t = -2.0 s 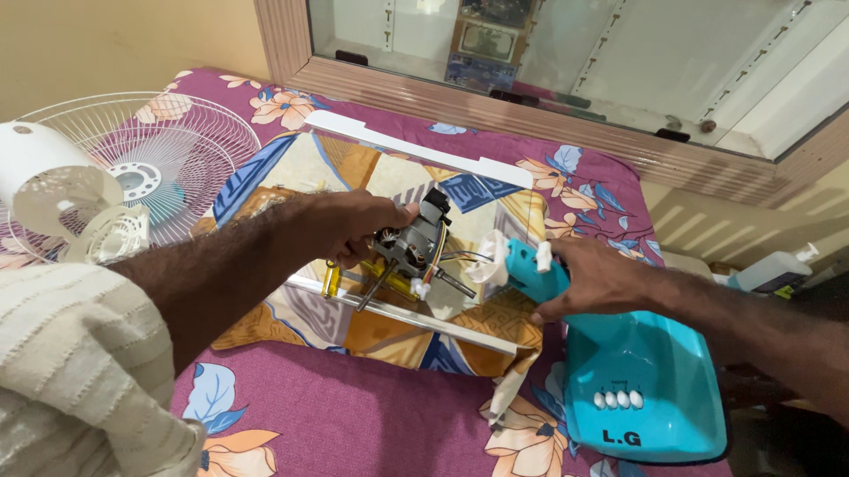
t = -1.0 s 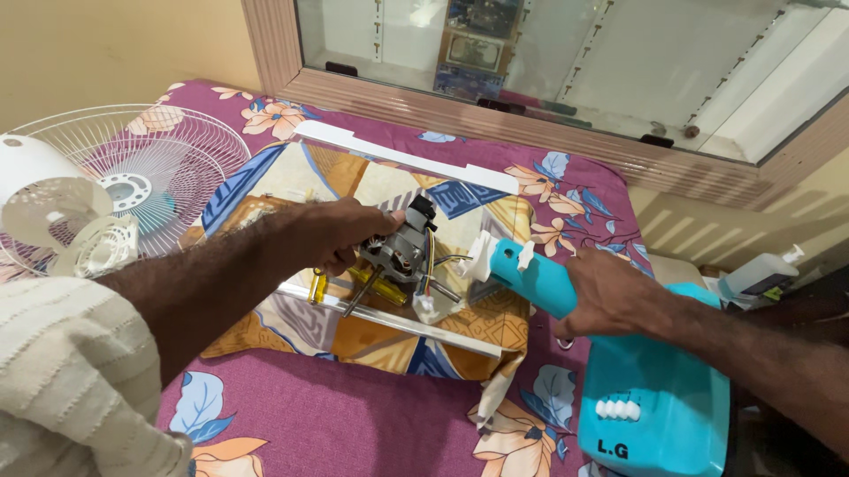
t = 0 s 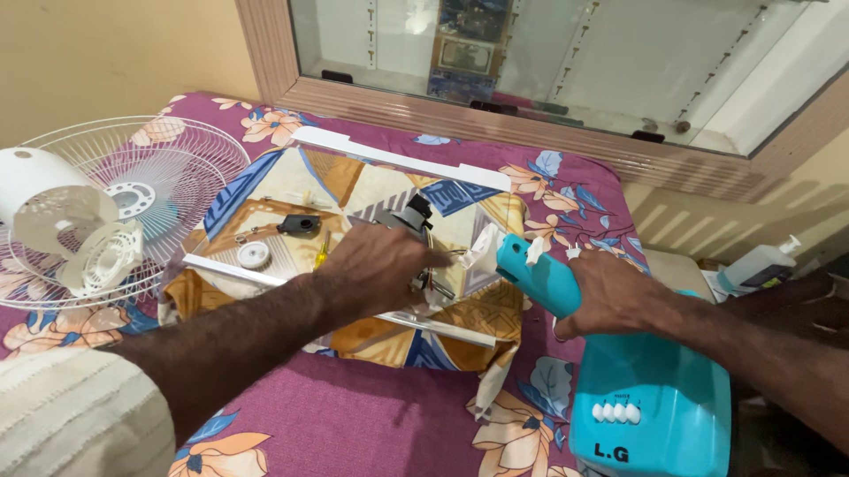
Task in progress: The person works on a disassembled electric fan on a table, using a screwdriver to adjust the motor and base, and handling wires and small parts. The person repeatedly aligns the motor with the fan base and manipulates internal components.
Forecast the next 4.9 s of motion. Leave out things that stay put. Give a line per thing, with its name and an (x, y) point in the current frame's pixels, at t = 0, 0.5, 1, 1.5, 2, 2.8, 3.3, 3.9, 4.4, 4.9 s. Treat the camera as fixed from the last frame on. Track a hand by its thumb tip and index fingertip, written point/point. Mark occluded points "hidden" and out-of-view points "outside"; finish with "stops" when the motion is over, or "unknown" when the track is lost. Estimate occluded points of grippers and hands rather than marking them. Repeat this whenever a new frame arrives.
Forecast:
grey metal fan motor: (403, 232) (411, 255) (409, 248) (405, 235) (393, 239) (391, 239) (393, 240) (394, 257) (385, 235) (375, 232)
teal fan base with neck: (637, 363) (646, 359) (631, 350) (638, 346) (626, 346) (625, 351) (621, 368) (629, 377) (629, 359) (631, 359)
flat curved metal link: hidden hidden hidden hidden hidden hidden hidden (436, 279) (428, 312) (433, 308)
left hand: (427, 302)/(453, 262) (442, 206)/(442, 210) (430, 198)/(415, 203) (433, 267)/(414, 204) (421, 239)/(411, 214) (404, 275)/(385, 204) (397, 279)/(381, 202) (443, 227)/(440, 231) (434, 278)/(428, 275) (450, 280)/(442, 271)
right hand: (564, 332)/(582, 292) (572, 327)/(596, 275) (563, 321)/(584, 281) (565, 323)/(583, 275) (560, 320)/(576, 283) (560, 334)/(576, 284) (553, 346)/(568, 299) (558, 351)/(565, 295) (560, 337)/(572, 280) (562, 331)/(574, 278)

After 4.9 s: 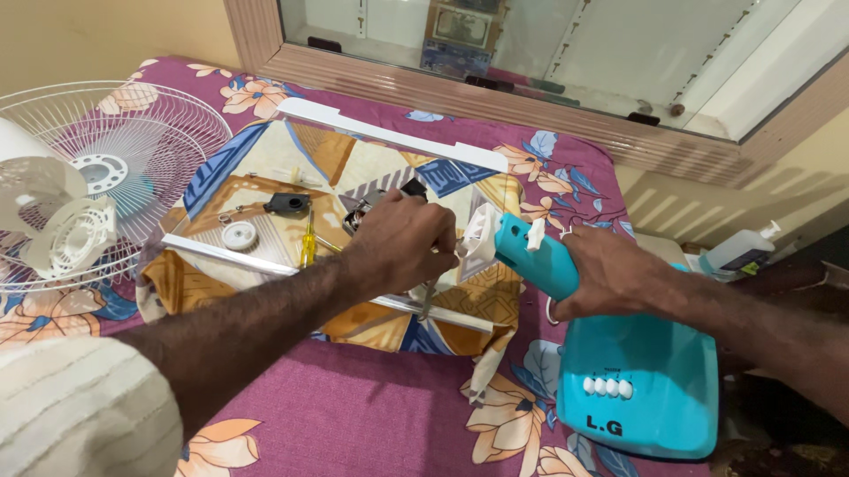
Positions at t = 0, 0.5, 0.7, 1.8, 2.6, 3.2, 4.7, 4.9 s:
flat curved metal link: (430, 291) (426, 286) (439, 272) (453, 177) (426, 206) (456, 190) (450, 194) (442, 187)
left hand: (447, 263)/(440, 254) (442, 247)/(455, 214) (442, 243)/(444, 243) (430, 188)/(435, 168) (434, 181)/(426, 182) (438, 207)/(430, 189) (465, 209)/(470, 231) (458, 213)/(456, 222)
right hand: (559, 315)/(572, 262) (563, 318)/(568, 264) (560, 319)/(568, 262) (560, 319)/(564, 270) (559, 317)/(564, 265) (555, 314)/(553, 263) (558, 311)/(581, 263) (559, 310)/(584, 264)

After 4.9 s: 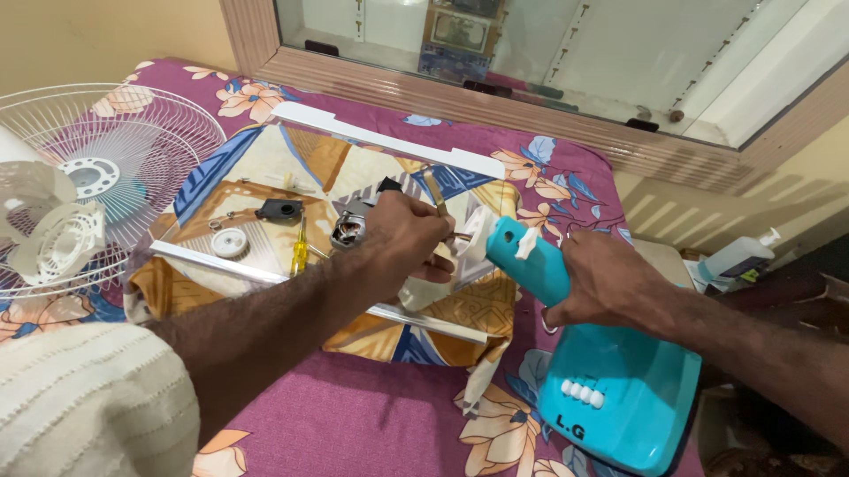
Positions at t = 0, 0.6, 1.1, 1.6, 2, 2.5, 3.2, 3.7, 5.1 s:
teal fan base with neck: (612, 348) (614, 340) (619, 335) (618, 337) (617, 330) (612, 314) (609, 306) (601, 336) (578, 348)
flat curved metal link: (436, 195) (439, 204) (441, 211) (415, 205) (424, 163) (413, 159) (429, 188) (437, 232) (453, 232)
left hand: (452, 222)/(451, 230) (445, 231)/(442, 242) (447, 218)/(440, 230) (426, 190)/(443, 190) (429, 185)/(429, 187) (427, 186)/(419, 137) (433, 164)/(436, 178) (437, 206)/(437, 220) (462, 210)/(453, 222)
right hand: (554, 321)/(581, 273) (552, 315)/(563, 256) (546, 288)/(584, 247) (552, 292)/(580, 246) (550, 287)/(585, 243) (552, 282)/(566, 233) (546, 282)/(564, 221) (551, 318)/(521, 262) (461, 266)/(469, 255)

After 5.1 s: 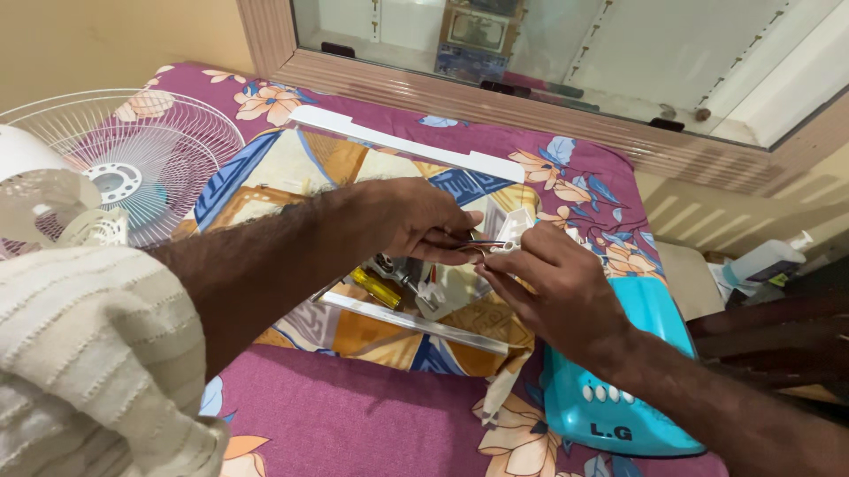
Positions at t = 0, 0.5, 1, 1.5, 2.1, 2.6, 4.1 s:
grey metal fan motor: (401, 269) (401, 269) (401, 269) (401, 269) (401, 269) (401, 269) (526, 261)
teal fan base with neck: (613, 364) (613, 364) (602, 365) (603, 347) (600, 329) (593, 363) (602, 389)
flat curved metal link: (475, 240) (490, 257) (542, 271) (564, 262) (570, 251) (519, 187) (672, 234)
left hand: (483, 216)/(473, 229) (455, 270)/(492, 189) (470, 256)/(523, 230) (522, 334)/(524, 260) (584, 295)/(541, 223) (552, 258)/(508, 247) (515, 316)/(501, 228)
right hand: (484, 276)/(493, 266) (511, 277)/(517, 262) (578, 289)/(598, 282) (593, 289)/(616, 291) (613, 265)/(629, 265) (551, 168)/(570, 178) (723, 230)/(734, 240)

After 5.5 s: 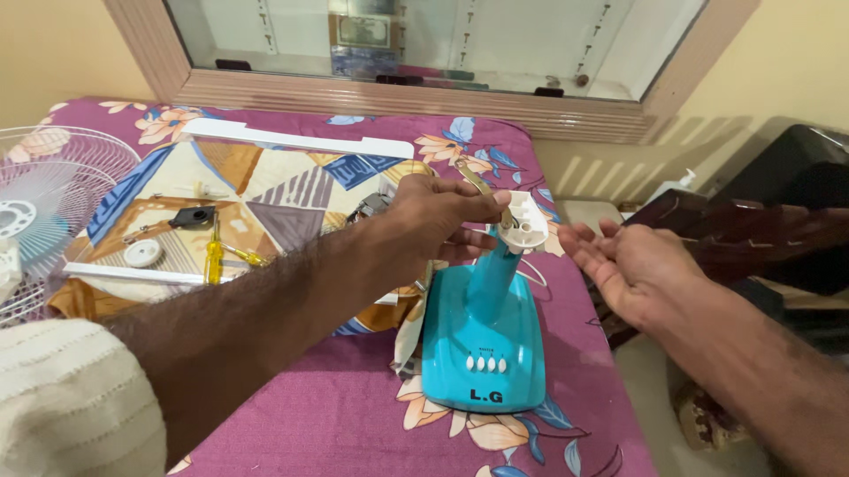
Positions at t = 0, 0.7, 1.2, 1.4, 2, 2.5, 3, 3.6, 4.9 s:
left hand: (506, 198)/(488, 209) (508, 203)/(495, 211) (508, 203)/(494, 204) (500, 209)/(497, 208) (504, 203)/(498, 208) (500, 204)/(502, 209) (507, 203)/(507, 214) stops
right hand: (604, 243)/(605, 230) (579, 192)/(550, 199) (546, 201)/(532, 197) (534, 218)/(523, 207) (532, 221)/(524, 214) (535, 221)/(510, 206) (524, 233)/(504, 216) (524, 229)/(516, 212) (532, 235)/(517, 217)

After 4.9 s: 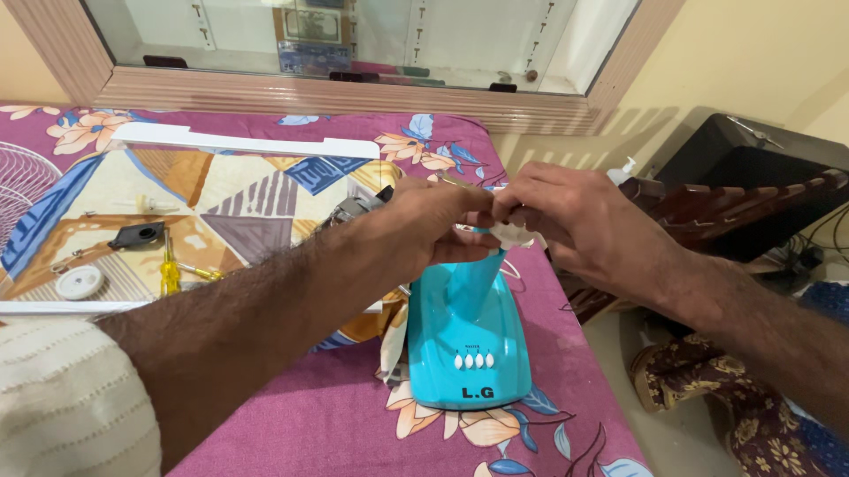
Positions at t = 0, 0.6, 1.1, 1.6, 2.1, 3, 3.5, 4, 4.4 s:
flat curved metal link: (459, 184) (454, 184) (456, 185) (460, 184) (456, 185) (493, 213) (493, 215) (470, 211) hidden
left hand: (494, 201)/(490, 210) (495, 203)/(492, 213) (492, 203)/(489, 213) (500, 204)/(491, 215) (495, 203)/(493, 212) (487, 204)/(484, 215) (485, 208)/(480, 231) (420, 217)/(423, 238) (242, 282)/(245, 259)
right hand: (522, 230)/(506, 213) (511, 227)/(499, 208) (489, 223)/(502, 225) (503, 224)/(503, 203) (507, 222)/(511, 217) (522, 234)/(512, 206) (526, 233)/(517, 215) (525, 185)/(521, 178) (393, 233)/(385, 229)

